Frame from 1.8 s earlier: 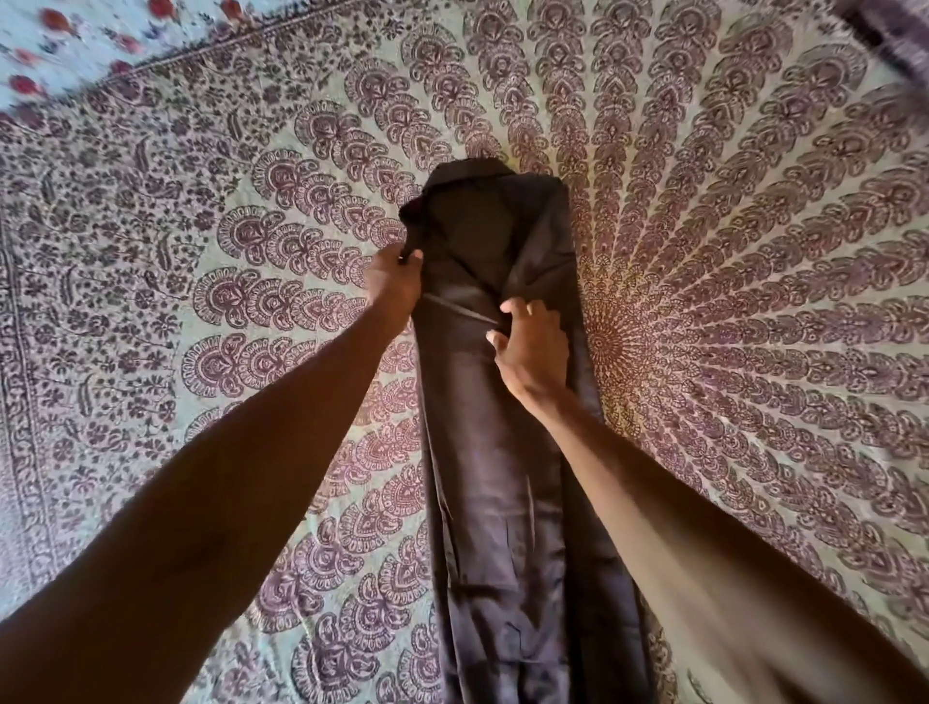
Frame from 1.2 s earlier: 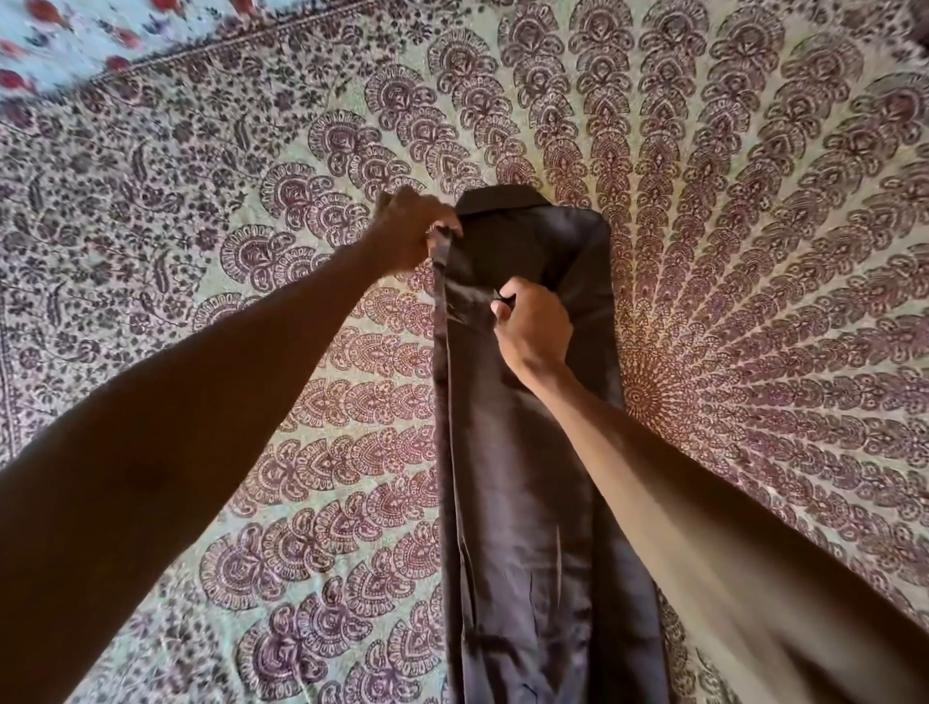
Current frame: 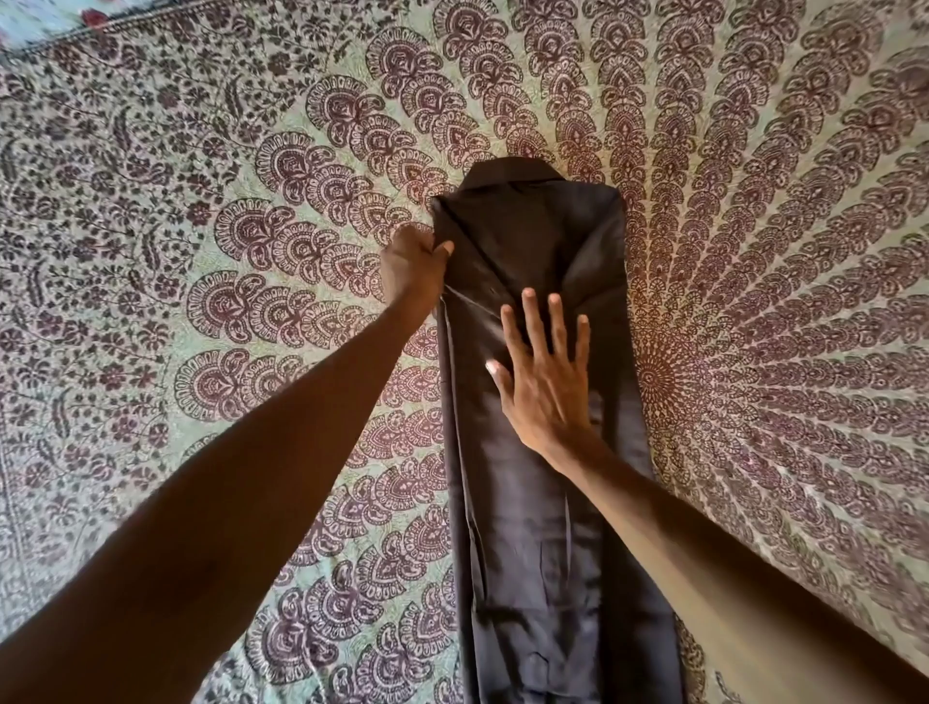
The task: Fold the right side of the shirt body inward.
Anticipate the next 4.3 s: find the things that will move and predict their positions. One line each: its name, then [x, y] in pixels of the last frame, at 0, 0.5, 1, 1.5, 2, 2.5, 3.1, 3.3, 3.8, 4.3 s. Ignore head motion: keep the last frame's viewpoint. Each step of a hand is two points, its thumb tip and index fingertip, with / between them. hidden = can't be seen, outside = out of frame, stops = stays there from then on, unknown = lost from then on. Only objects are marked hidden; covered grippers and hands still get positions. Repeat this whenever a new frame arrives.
dark brown collared shirt: [549, 450] [544, 454] [543, 449] [547, 457] [547, 444] [541, 436] [547, 474] [547, 474] [547, 450] [544, 435]
left hand: [446, 243]/[433, 250] [451, 325]/[446, 335] [469, 380]/[453, 389] [475, 480]/[445, 465] [463, 514]/[448, 518] [491, 692]/[468, 696] [478, 427]/[473, 373] [469, 342]/[467, 294] [436, 231]/[448, 194] [409, 205]/[419, 199]
right hand: [497, 362]/[514, 311] [486, 464]/[510, 406] [492, 537]/[507, 480] [588, 569]/[609, 563] [578, 598]/[588, 600] outside [514, 461]/[519, 411] [491, 381]/[506, 333] [461, 372]/[475, 323] [444, 388]/[456, 336]

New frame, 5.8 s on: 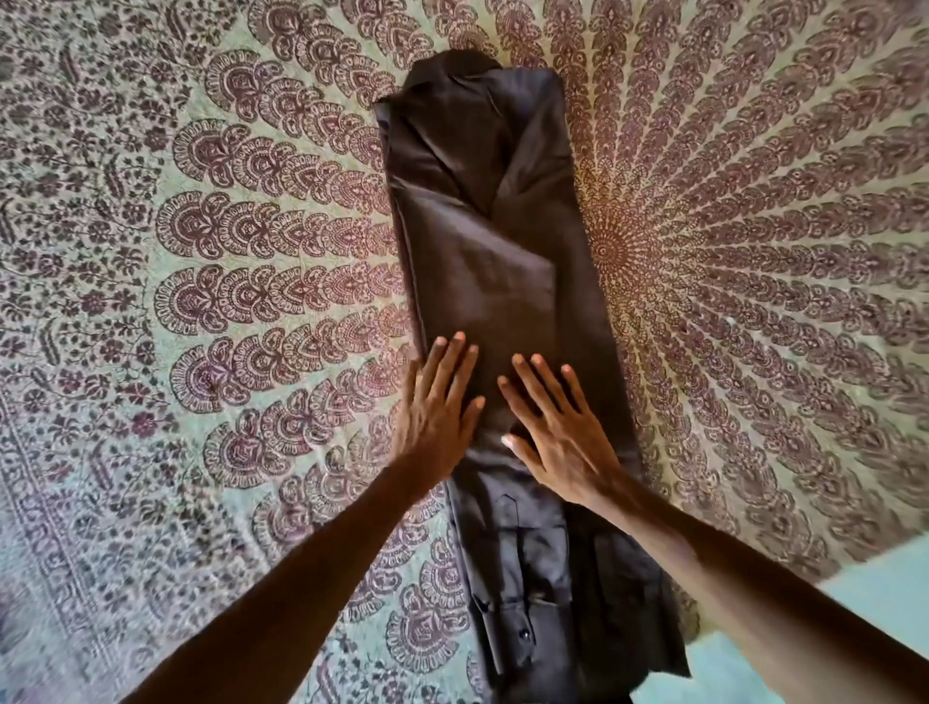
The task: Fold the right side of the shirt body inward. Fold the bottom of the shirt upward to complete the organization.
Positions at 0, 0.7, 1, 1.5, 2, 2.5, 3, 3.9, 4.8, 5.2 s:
dark brown collared shirt: [523, 363] [523, 363] [523, 363] [519, 364] [501, 275] [498, 276] [496, 274] [499, 269] stops
left hand: [476, 397]/[468, 349] [439, 632]/[483, 606] [468, 648]/[480, 619] [479, 607]/[488, 589] [423, 357]/[427, 376] [420, 344]/[404, 343] [494, 286]/[478, 269] [488, 279]/[486, 281] [442, 381]/[456, 343] [411, 400]/[450, 372]
right hand: [509, 434]/[510, 378] [686, 605]/[626, 581] [688, 626]/[655, 589] [689, 607]/[670, 569] [610, 318]/[609, 332] [602, 308]/[611, 306] [558, 292]/[547, 286] [533, 316]/[528, 290] [629, 332]/[587, 314] [627, 333]/[590, 331]

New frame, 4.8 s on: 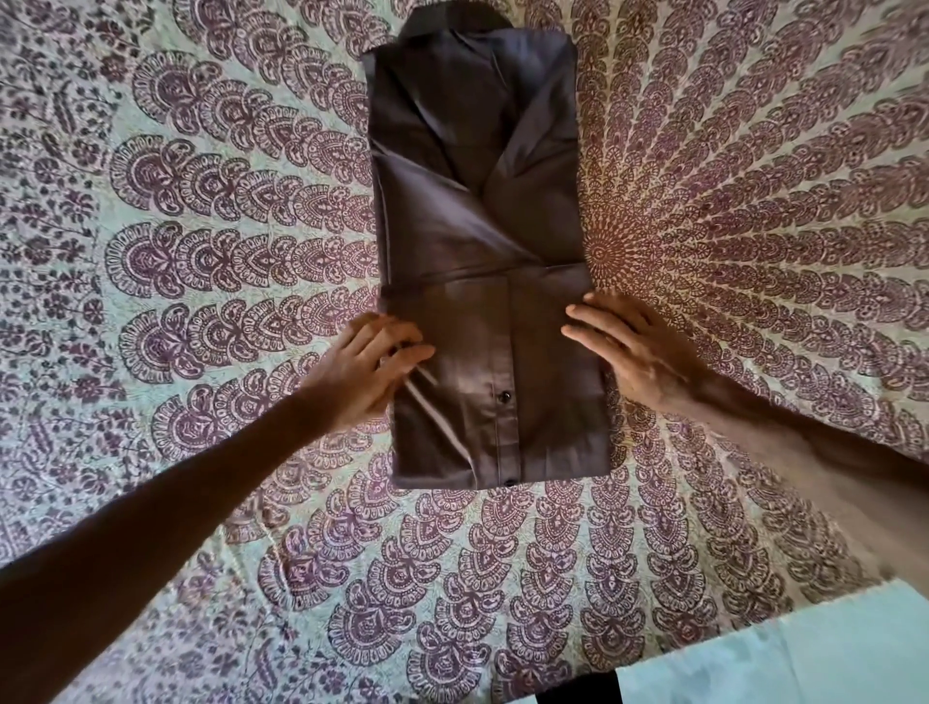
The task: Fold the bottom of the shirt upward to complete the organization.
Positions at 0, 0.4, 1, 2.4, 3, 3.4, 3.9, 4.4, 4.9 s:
dark brown collared shirt: [485, 254] [485, 254] [477, 160] [470, 148] [543, 96] [465, 312] [440, 325] [431, 321] [426, 321]
left hand: [408, 376]/[426, 339] [376, 391]/[419, 367] [388, 206]/[398, 203] [368, 101]/[354, 126] [428, 268]/[451, 271] [318, 294]/[356, 305] [347, 294]/[330, 282] [326, 252]/[311, 272] [304, 250]/[302, 266]
right hand: [615, 344]/[572, 320] [612, 345]/[574, 338] [584, 202]/[578, 213] [534, 116]/[538, 111] [465, 226]/[441, 140] [367, 379]/[371, 349] [522, 307]/[530, 316] [489, 239]/[505, 242] [484, 235]/[493, 251]

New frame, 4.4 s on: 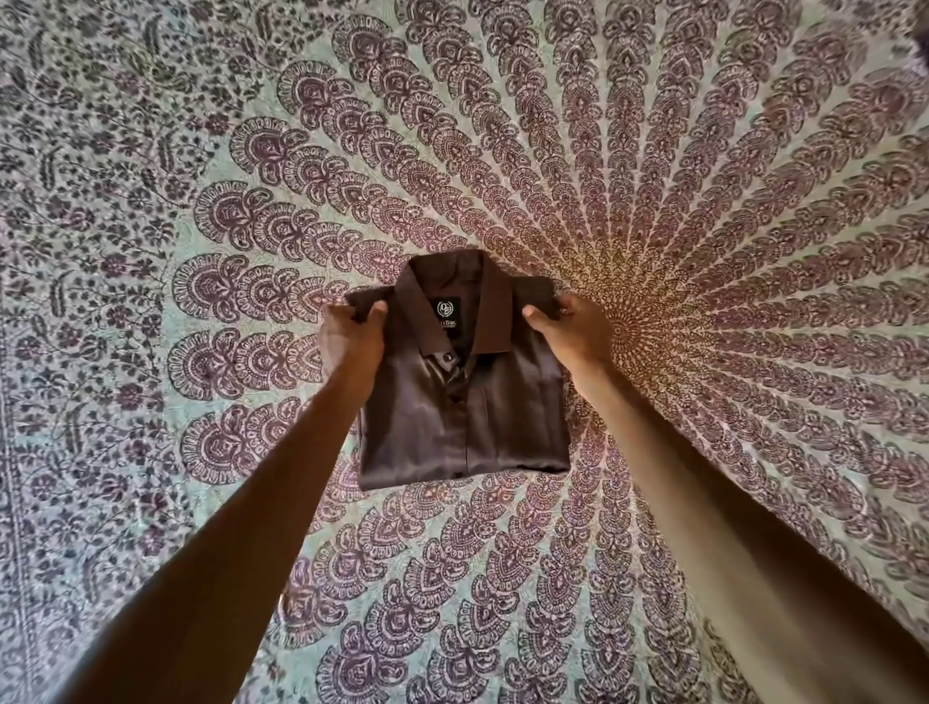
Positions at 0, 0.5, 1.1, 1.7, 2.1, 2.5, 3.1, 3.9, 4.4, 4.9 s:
left hand: [379, 299]/[360, 314] [361, 295]/[354, 308] [342, 311]/[329, 311] [344, 319]/[339, 316] [342, 307]/[340, 303] [346, 308]/[340, 304] [355, 301]/[345, 302] [363, 298]/[339, 292] [440, 401]/[406, 358] [403, 343]/[368, 305]
right hand: [525, 306]/[538, 310] [522, 302]/[529, 317] [502, 306]/[500, 315] [471, 309]/[474, 326] [506, 295]/[499, 288] [525, 301]/[515, 302] [532, 283]/[538, 295] [548, 282]/[555, 295] [508, 370]/[532, 332] [504, 321]/[525, 279]

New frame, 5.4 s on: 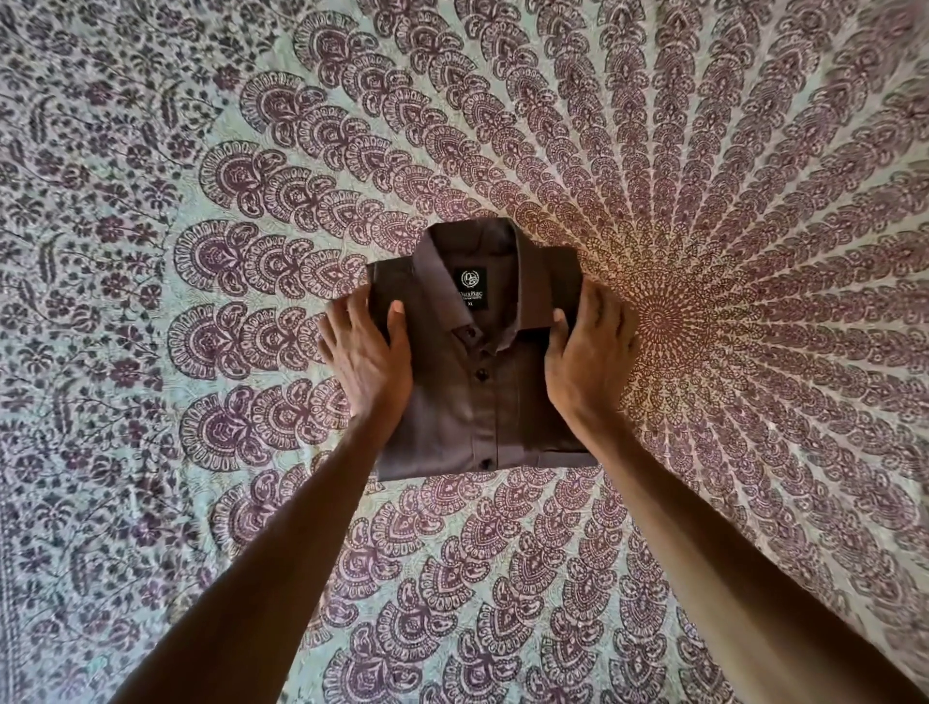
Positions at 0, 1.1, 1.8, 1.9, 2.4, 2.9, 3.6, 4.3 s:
left hand: [393, 304]/[365, 291] [360, 261]/[344, 263] [376, 269]/[347, 276] [367, 282]/[356, 296] [375, 270]/[371, 280] [381, 254]/[354, 287] [371, 263]/[362, 273] [408, 335]/[373, 304]
right hand: [559, 315]/[591, 288] [525, 323]/[575, 281] [528, 318]/[577, 283] [543, 322]/[590, 295] [541, 328]/[584, 303] [539, 323]/[580, 293] [539, 322]/[582, 286] [545, 326]/[580, 288]

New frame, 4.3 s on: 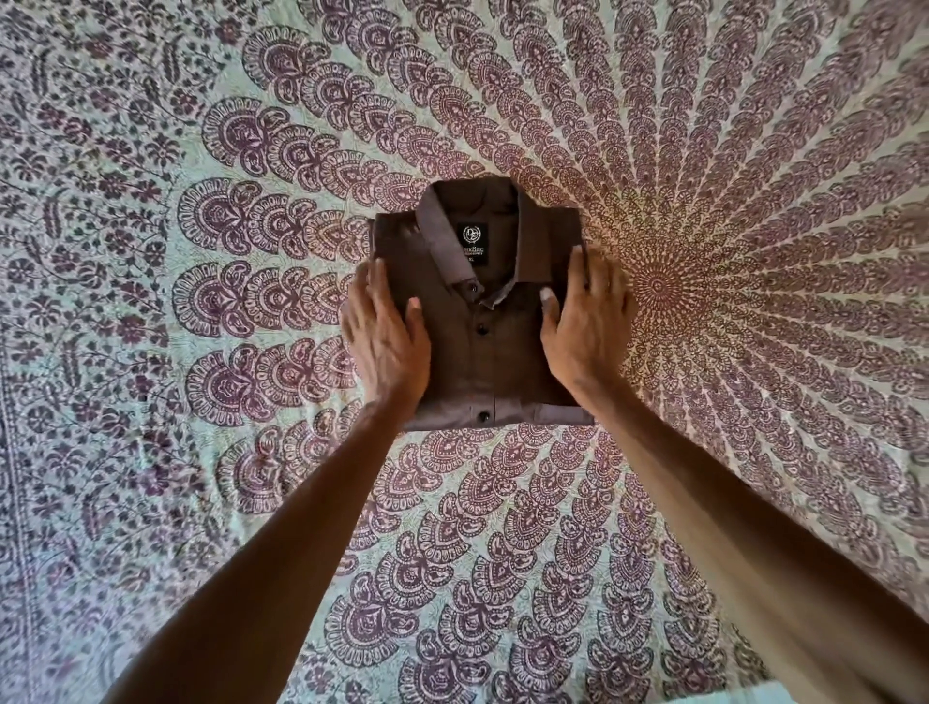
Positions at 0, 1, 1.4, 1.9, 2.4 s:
dark brown collared shirt: [482, 311] [355, 522] outside outside [15, 694]
left hand: [410, 296]/[375, 264] [231, 506]/[223, 485] outside outside outside
right hand: [546, 290]/[582, 254] [442, 506]/[460, 493] outside outside [30, 695]/[73, 630]

